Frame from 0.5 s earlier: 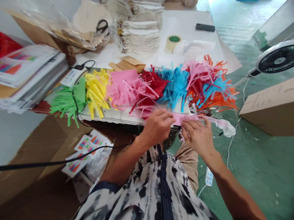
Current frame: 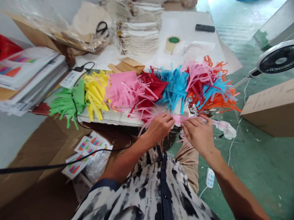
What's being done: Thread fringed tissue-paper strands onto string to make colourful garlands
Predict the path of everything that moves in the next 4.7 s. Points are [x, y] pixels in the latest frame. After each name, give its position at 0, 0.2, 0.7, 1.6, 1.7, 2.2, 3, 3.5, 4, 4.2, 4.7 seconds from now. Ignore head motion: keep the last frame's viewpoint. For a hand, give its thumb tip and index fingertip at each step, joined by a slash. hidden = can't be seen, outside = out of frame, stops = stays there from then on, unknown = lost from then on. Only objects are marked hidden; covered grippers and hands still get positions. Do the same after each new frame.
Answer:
left hand: [172, 124]/[172, 124] [168, 120]/[167, 121] [166, 115]/[162, 116] [156, 114]/[159, 117] [169, 119]/[172, 120] [175, 121]/[174, 120] [168, 113]/[165, 115] [167, 115]/[170, 117] [176, 117]/[174, 118] [176, 115]/[174, 116] [171, 115]/[168, 114]
right hand: [183, 124]/[182, 123] [186, 121]/[186, 122] [184, 119]/[188, 123] [194, 129]/[189, 124] [193, 128]/[189, 124] [183, 121]/[182, 121] [187, 116]/[189, 119] [188, 124]/[184, 119] [186, 119]/[187, 119] [182, 118]/[182, 118] [184, 116]/[184, 117]

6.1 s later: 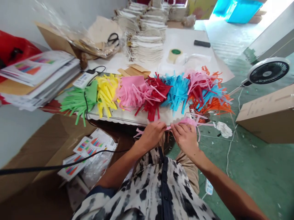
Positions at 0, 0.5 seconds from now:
left hand: [166, 128]/[166, 131] [174, 136]/[169, 138]

